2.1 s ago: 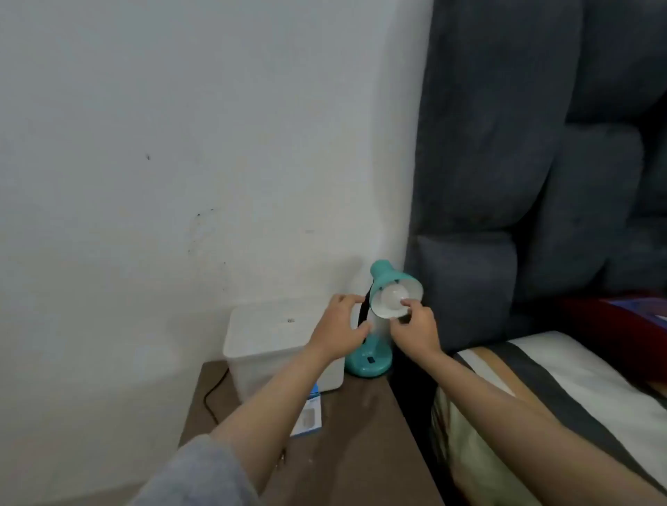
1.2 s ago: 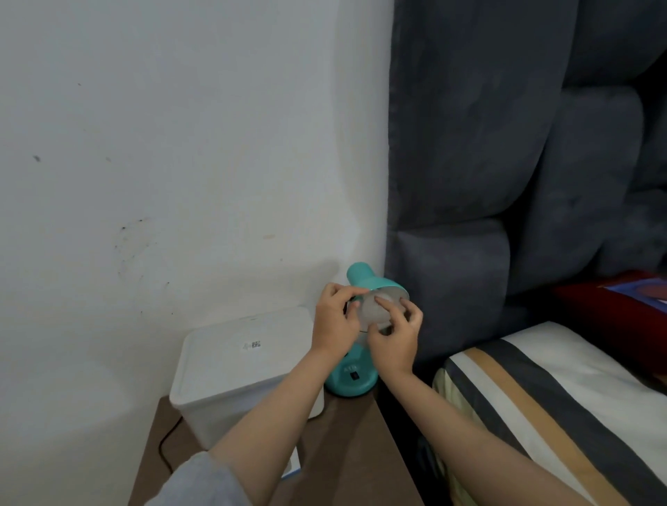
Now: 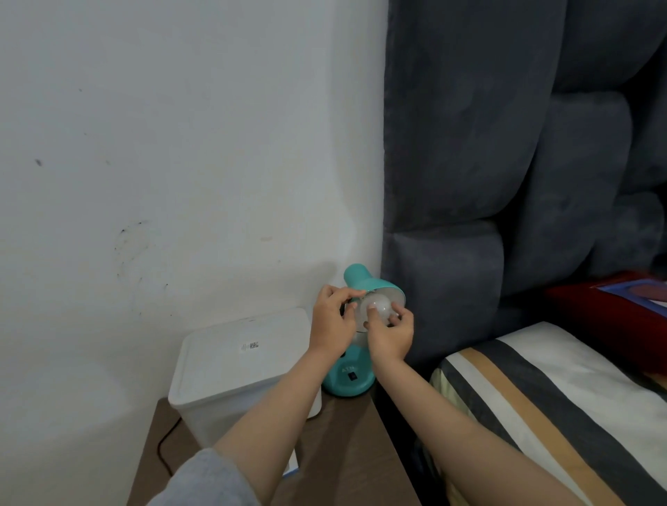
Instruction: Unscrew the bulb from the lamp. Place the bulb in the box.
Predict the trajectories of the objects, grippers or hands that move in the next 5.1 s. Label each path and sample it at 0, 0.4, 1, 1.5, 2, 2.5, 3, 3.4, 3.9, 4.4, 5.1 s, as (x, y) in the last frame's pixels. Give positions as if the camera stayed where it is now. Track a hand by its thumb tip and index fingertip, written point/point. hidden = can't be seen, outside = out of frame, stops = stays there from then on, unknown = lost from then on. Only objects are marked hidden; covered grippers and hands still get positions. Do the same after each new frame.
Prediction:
white light bulb: (376, 309) (376, 309) (376, 311) (375, 312) (380, 315) (378, 368) (324, 451) (308, 452) (296, 460) (297, 461) (300, 464)
blue and white bulb carton: (292, 462) (292, 462) (292, 462) (292, 462) (292, 462) (292, 462) (264, 446) (259, 448) (257, 448) (249, 454) (247, 471)
left hand: (352, 303)/(365, 292) (352, 303)/(364, 291) (352, 303)/(365, 292) (353, 304)/(366, 293) (351, 304)/(365, 293) (336, 349)/(339, 325) (265, 442)/(253, 421) (267, 443)/(257, 421) (267, 445)/(245, 418) (252, 453)/(235, 427) (251, 461)/(231, 410)
right hand: (369, 308)/(388, 304) (370, 305)/(389, 303) (363, 318)/(386, 300) (364, 311)/(394, 300) (365, 322)/(392, 308) (366, 373)/(389, 365) (317, 445)/(334, 436) (300, 444)/(317, 440) (296, 433)/(311, 419) (273, 446)/(272, 425) (272, 438)/(266, 392)

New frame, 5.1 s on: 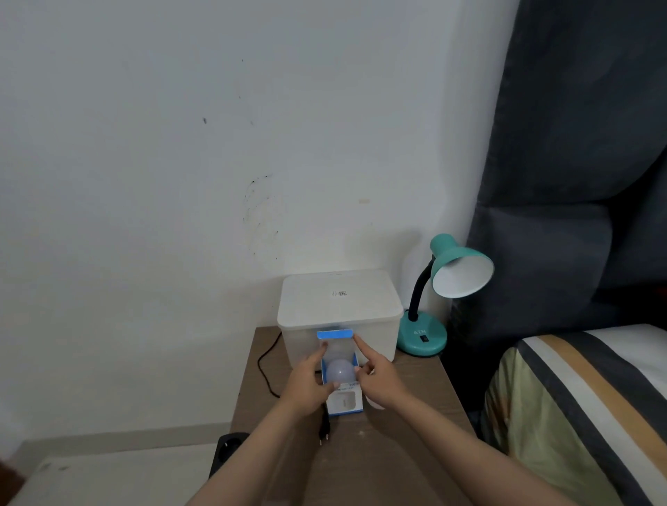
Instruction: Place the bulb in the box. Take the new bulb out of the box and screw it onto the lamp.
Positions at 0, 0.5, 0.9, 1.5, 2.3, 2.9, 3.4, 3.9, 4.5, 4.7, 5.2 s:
white light bulb: (340, 371) (341, 369) (343, 364) (378, 367) (393, 360) (404, 354) (495, 295) (466, 276) stops
blue and white bulb carton: (342, 384) (343, 385) (344, 387) (344, 383) (341, 379) (349, 379) (342, 348) stops
left hand: (340, 382)/(324, 340) (340, 384)/(328, 340) (339, 386)/(328, 342) (340, 383)/(328, 344) (338, 383)/(333, 371) (348, 365)/(343, 348) (430, 287)/(431, 267) (448, 264)/(459, 254) stops
right hand: (357, 368)/(354, 331) (339, 371)/(345, 344) (334, 368)/(343, 346) (354, 331)/(358, 328) (349, 370)/(350, 364) (395, 341)/(405, 331) (480, 298)/(502, 281) (450, 282)/(468, 262) (456, 271)/(479, 268) (449, 280)/(470, 268) (453, 279)/(475, 271)

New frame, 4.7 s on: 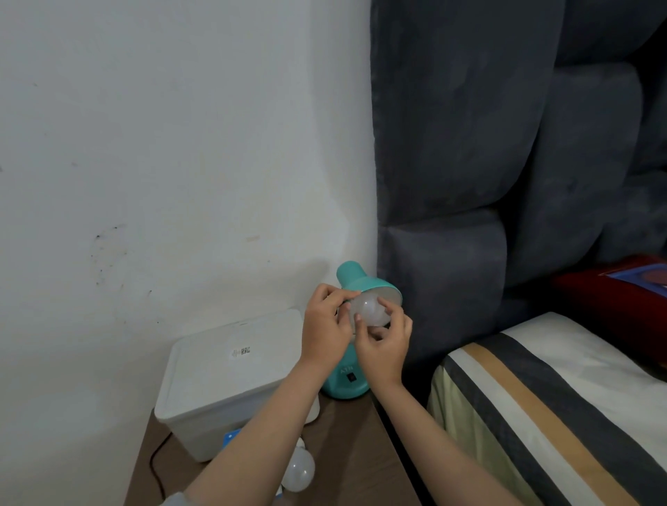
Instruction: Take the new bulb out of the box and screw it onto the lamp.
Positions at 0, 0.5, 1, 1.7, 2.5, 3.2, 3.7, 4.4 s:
right hand: (356, 317)/(376, 299) (360, 315)/(382, 301) (359, 316)/(383, 300) (363, 311)/(383, 305) (367, 311)/(386, 308) (369, 311)/(387, 305) (367, 315)/(389, 310) (361, 315)/(385, 304)

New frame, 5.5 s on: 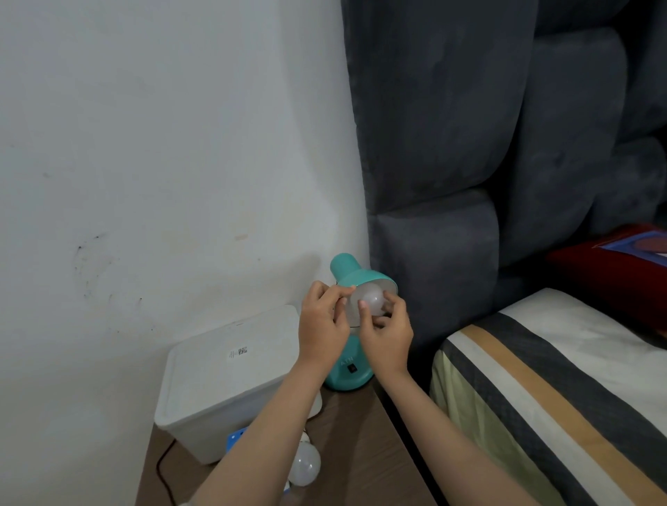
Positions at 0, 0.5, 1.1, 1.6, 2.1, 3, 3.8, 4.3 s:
left hand: (343, 297)/(352, 289) (343, 296)/(353, 288) (343, 298)/(353, 290) (342, 296)/(351, 288) (343, 297)/(352, 289) (341, 297)/(351, 288) (339, 300)/(350, 287) (285, 352)/(283, 334)
right hand: (360, 304)/(381, 292) (355, 315)/(375, 290) (355, 315)/(370, 289) (354, 312)/(372, 290) (352, 311)/(374, 289) (356, 315)/(368, 287) (352, 311)/(370, 286) (336, 347)/(347, 317)

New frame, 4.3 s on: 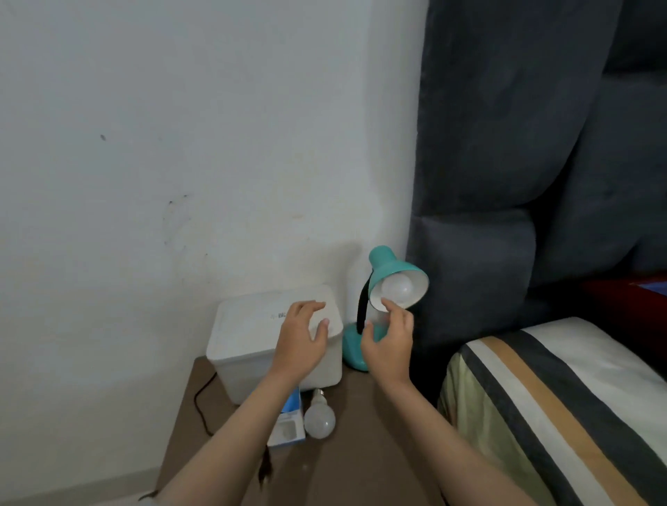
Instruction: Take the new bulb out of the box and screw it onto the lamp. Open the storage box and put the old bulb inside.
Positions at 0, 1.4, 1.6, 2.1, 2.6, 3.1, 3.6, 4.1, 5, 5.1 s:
white light bulb: (319, 416) (319, 416) (319, 416) (319, 416) (319, 416) (319, 416) (319, 416) (328, 409) (289, 309) (290, 309)
white storage box lid: (270, 320) (279, 305) (279, 302) (311, 442) outside outside outside stops
left hand: (325, 319)/(325, 303) (259, 332)/(230, 325) (255, 338)/(225, 319) outside/(224, 486) outside outside (255, 391)/(215, 367) (254, 348)/(210, 341) (254, 344)/(212, 334) (255, 344)/(212, 333)
right hand: (368, 324)/(381, 300) (287, 334)/(321, 298) (286, 338)/(322, 290) outside/(364, 440) outside outside/(362, 498) (307, 442)/(316, 399) (310, 421)/(325, 402) (291, 310)/(300, 294) (293, 310)/(300, 293)

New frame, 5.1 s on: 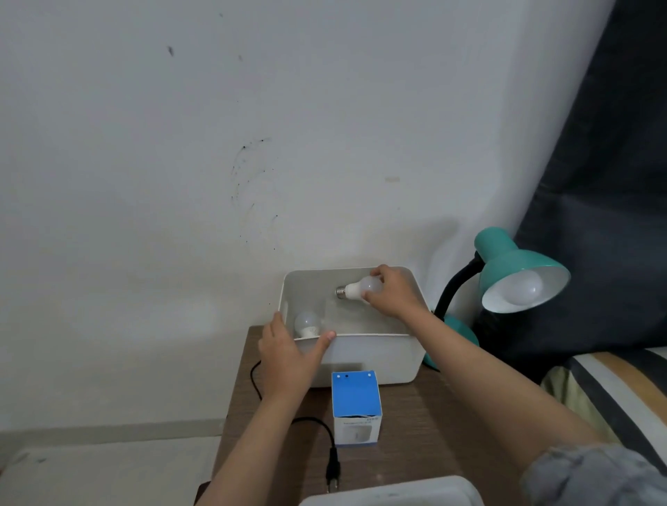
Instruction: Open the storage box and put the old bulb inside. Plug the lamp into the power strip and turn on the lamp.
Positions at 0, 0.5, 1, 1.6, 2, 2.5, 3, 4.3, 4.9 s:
white storage box lid: (394, 496) (394, 496) outside outside (368, 369) (350, 292) (351, 299) (354, 304) (354, 304)
black lamp plug with cord: (332, 469) (332, 469) (332, 469) (332, 469) (332, 469) (332, 469) (332, 469) (336, 468) (307, 470)
left hand: (332, 331)/(279, 309) (329, 339)/(265, 323) outside outside (334, 442)/(296, 413) (323, 309)/(303, 314) (320, 313)/(301, 291) outside outside
right hand: (368, 292)/(375, 272) (388, 336)/(395, 310) outside outside (423, 441)/(449, 389) (376, 311)/(392, 290) (374, 315)/(388, 289) (328, 480)/(331, 475) (300, 485)/(304, 473)

